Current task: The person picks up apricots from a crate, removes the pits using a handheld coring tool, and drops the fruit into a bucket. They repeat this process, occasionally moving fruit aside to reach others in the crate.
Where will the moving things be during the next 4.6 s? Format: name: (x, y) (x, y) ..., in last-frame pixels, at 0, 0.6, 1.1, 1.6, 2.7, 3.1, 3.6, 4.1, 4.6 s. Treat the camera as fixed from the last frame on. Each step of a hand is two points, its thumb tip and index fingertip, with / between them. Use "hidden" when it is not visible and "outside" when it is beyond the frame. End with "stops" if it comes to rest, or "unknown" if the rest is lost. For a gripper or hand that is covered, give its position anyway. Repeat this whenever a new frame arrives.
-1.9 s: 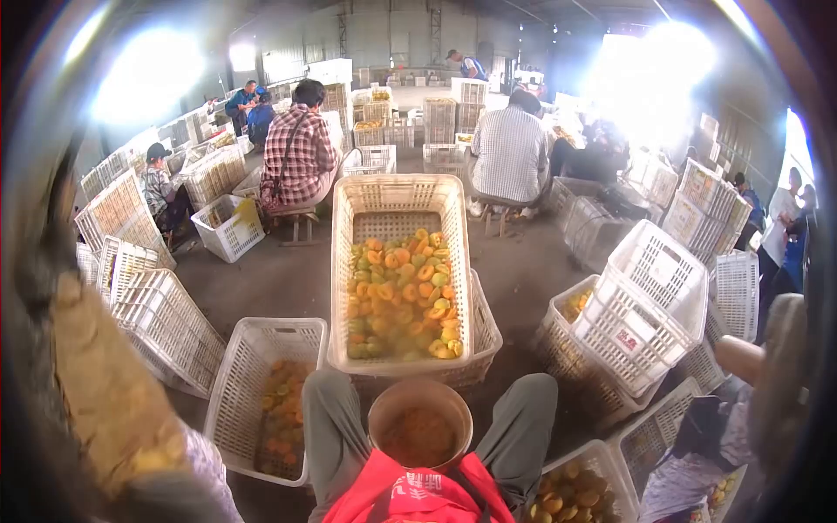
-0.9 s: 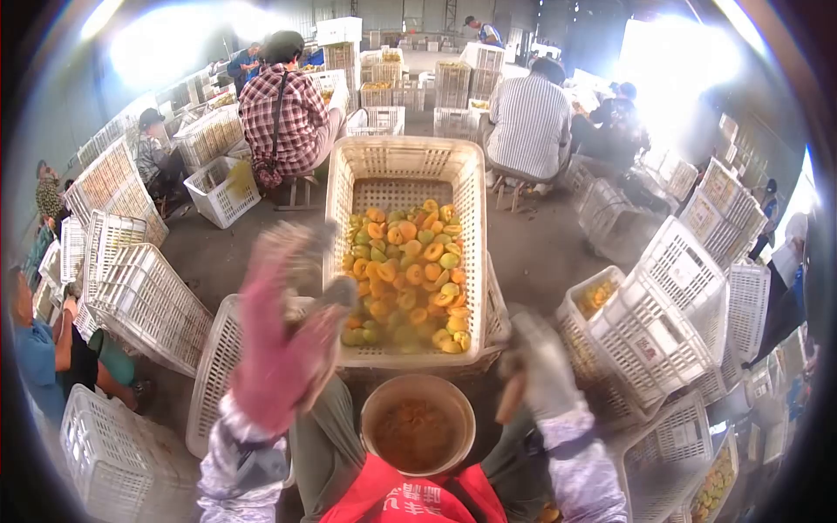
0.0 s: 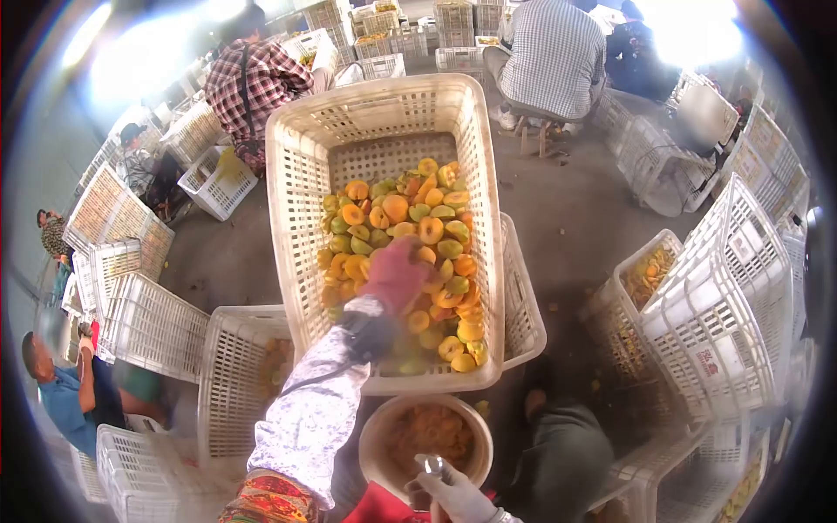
metal loop coring tool with wooden handle: (435, 481) (415, 375) (405, 370) (395, 365) (426, 390) (397, 368) (390, 370) (397, 374) (396, 379)
orange apricot half: hidden (383, 358) (393, 361) (391, 358) (364, 343) (368, 347) (376, 351) (374, 362) (371, 360)
left hand: (421, 265)/(417, 241) (387, 381)/(391, 347) (390, 376)/(396, 342) (379, 361)/(388, 345) (343, 340)/(360, 329) (349, 344)/(367, 326) (354, 343)/(368, 331) (363, 344)/(379, 351) (358, 337)/(378, 327)
right hand: (420, 475)/(415, 460) (407, 379)/(409, 347) (392, 379)/(403, 351) (388, 373)/(381, 350) (413, 381)/(413, 357) (398, 380)/(400, 359) (391, 383)/(397, 363) (409, 393)/(408, 363) (398, 394)/(407, 367)

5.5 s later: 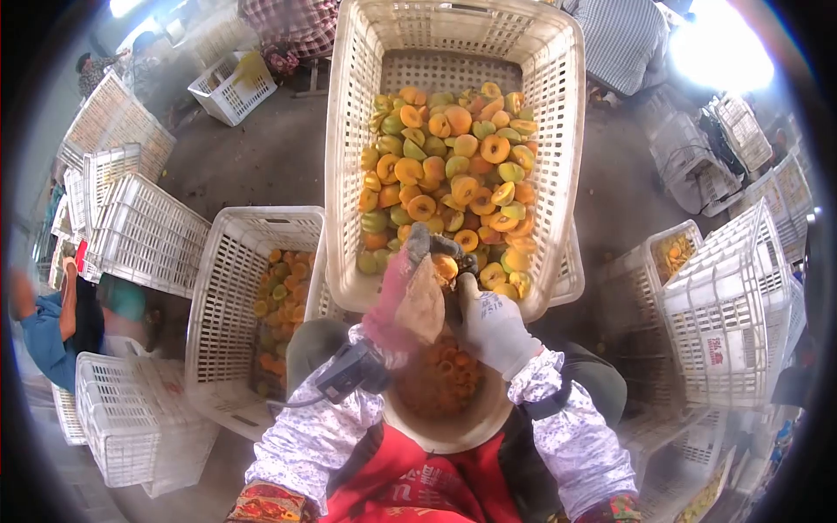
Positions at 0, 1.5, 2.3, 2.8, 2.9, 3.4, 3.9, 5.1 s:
orange apricot half: (443, 268) (446, 265) (447, 270) (451, 281) (451, 282) (456, 279) (456, 283) (452, 274)
left hand: (403, 244)/(430, 258) (421, 221)/(456, 240) (424, 234)/(447, 243) (437, 236)/(453, 262) (441, 240)/(455, 263) (452, 230)/(466, 267) (456, 234)/(469, 261) (433, 252)/(443, 248)
right hand: (453, 312)/(462, 287) (447, 307)/(449, 314) (453, 302)/(463, 282) (448, 316)/(445, 313) (447, 308)/(446, 311) (451, 316)/(456, 329) (441, 314)/(448, 298) (456, 303)/(463, 280)

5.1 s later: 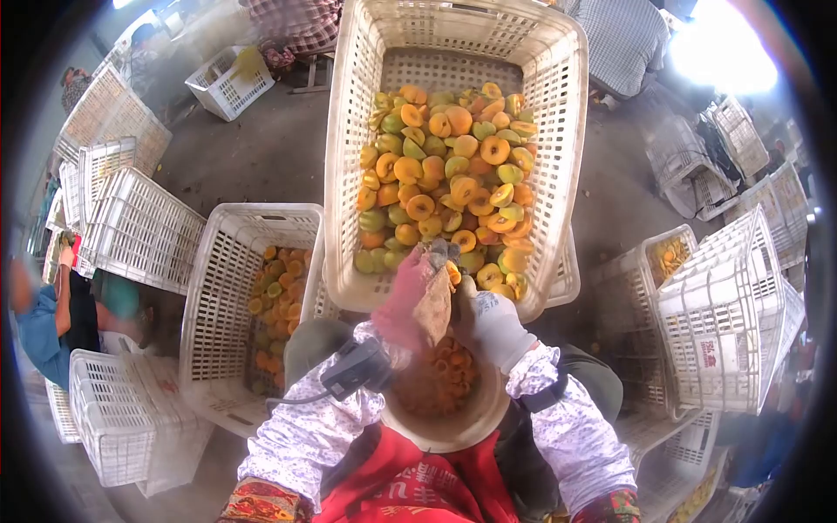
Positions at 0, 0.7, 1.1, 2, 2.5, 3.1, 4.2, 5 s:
metal loop coring tool with wooden handle: (458, 295) (455, 288) (460, 304) (474, 380) (567, 306) (486, 302) (460, 309) (452, 307)
orange apricot half: (451, 273) (451, 263) (448, 286) (280, 319) hidden hidden hidden hidden
orange apricot half: hidden hidden hidden hidden hidden (465, 277) (453, 284) (443, 285)
left hand: (433, 251)/(443, 248) (443, 238)/(450, 217) (454, 258)/(470, 234) (270, 288)/(259, 263) (471, 253)/(471, 233) (463, 274)/(470, 253) (452, 240)/(460, 224) (433, 249)/(443, 224)
right hand: (455, 303)/(463, 280) (452, 297)/(461, 290) (454, 313)/(456, 328) (485, 395)/(500, 378) (558, 318)/(568, 300) (489, 320)/(502, 306) (459, 340)/(466, 303) (446, 336)/(448, 307)

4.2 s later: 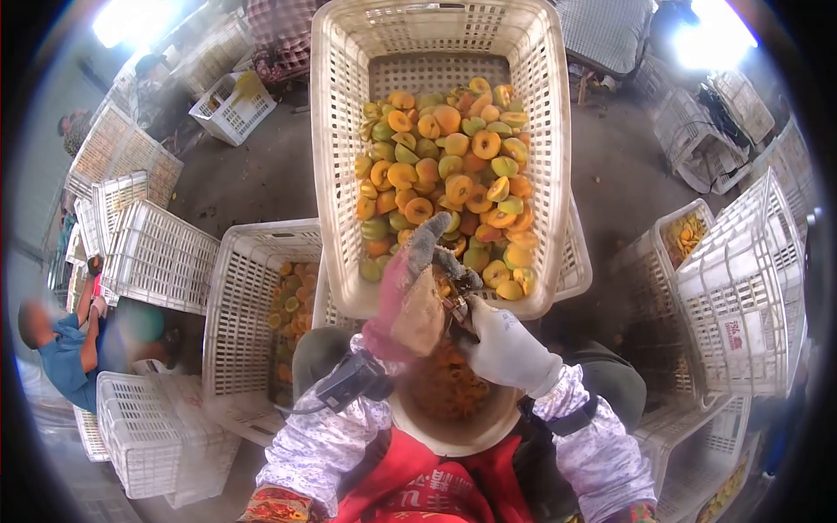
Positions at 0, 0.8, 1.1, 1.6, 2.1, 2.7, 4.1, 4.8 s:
metal loop coring tool with wooden handle: (458, 309) (448, 307) (471, 297) (468, 305) (455, 320) (466, 372) (462, 303) (443, 313)
orange apricot half: (442, 284) (434, 286) (449, 272) (447, 286) (431, 297) (406, 309) hidden hidden
left hand: (434, 239)/(445, 222) (418, 250)/(429, 224) (436, 250)/(452, 220) (434, 266)/(447, 238) (429, 261)/(448, 232) (392, 257)/(406, 239) (456, 294)/(453, 255) (413, 249)/(439, 255)
right hand: (459, 340)/(464, 302) (444, 337)/(444, 308) (472, 316)/(473, 288) (470, 324)/(480, 293) (448, 340)/(453, 348) (477, 391)/(481, 375) (464, 323)/(477, 301) (454, 334)/(459, 303)

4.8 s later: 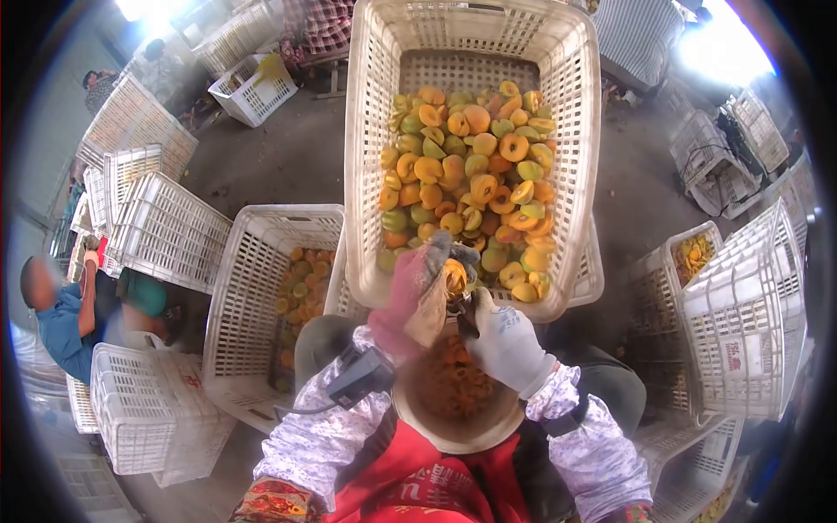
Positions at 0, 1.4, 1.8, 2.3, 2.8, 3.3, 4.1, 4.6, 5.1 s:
metal loop coring tool with wooden handle: (463, 309) (488, 386) (499, 359) (536, 299) (492, 291) (474, 291) (504, 286) (466, 298) (475, 312)
orange apricot half: hidden hidden hidden (488, 226) (456, 263) (461, 265) (483, 249) (446, 266) (461, 284)
left hand: (444, 242)/(466, 251) (300, 277)/(300, 256) (480, 200)/(471, 175) (483, 237)/(481, 192) (471, 272)/(473, 231) (451, 256)/(466, 242) (404, 220)/(448, 217) (427, 231)/(451, 240) (441, 243)/(463, 269)
right hand: (472, 331)/(479, 300) (496, 393)/(510, 383) (499, 375)/(513, 367) (531, 321)/(545, 306) (494, 314)/(505, 287) (480, 312)/(490, 285) (516, 280)/(487, 295) (466, 324)/(460, 303) (467, 341)/(477, 355)

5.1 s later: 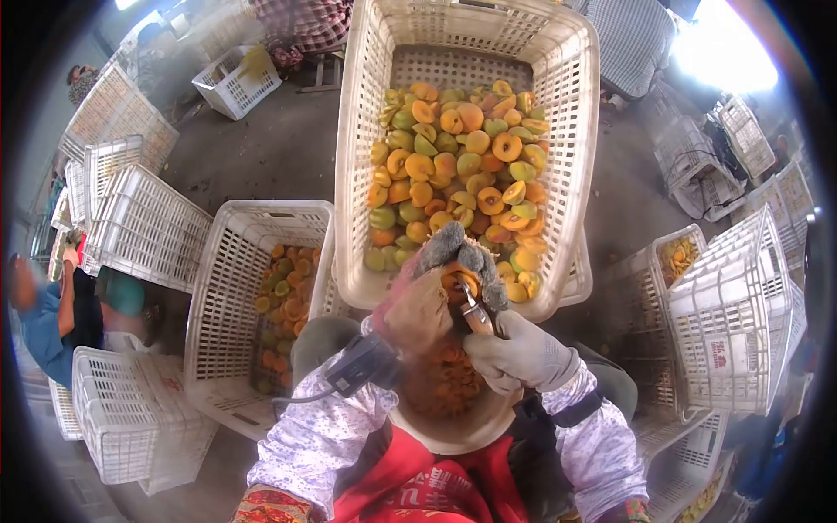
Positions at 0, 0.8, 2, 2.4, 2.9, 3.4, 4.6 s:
metal loop coring tool with wooden handle: (475, 314) (471, 366) (526, 319) (548, 316) (546, 294) (506, 316) (555, 278)
orange apricot half: (459, 285) (420, 315) hidden hidden hidden hidden hidden
left hand: (439, 243)/(461, 270) (404, 289)/(415, 282) (420, 249)/(431, 245) (450, 313)/(456, 284) (456, 237)/(465, 231) (482, 319)/(484, 271) (282, 256)/(274, 219)
right hand: (467, 344)/(477, 357) (475, 391)/(481, 367) (530, 339)/(545, 329) (548, 339)/(562, 330) (544, 321)/(557, 303) (512, 337)/(525, 321) (544, 296)/(560, 297)

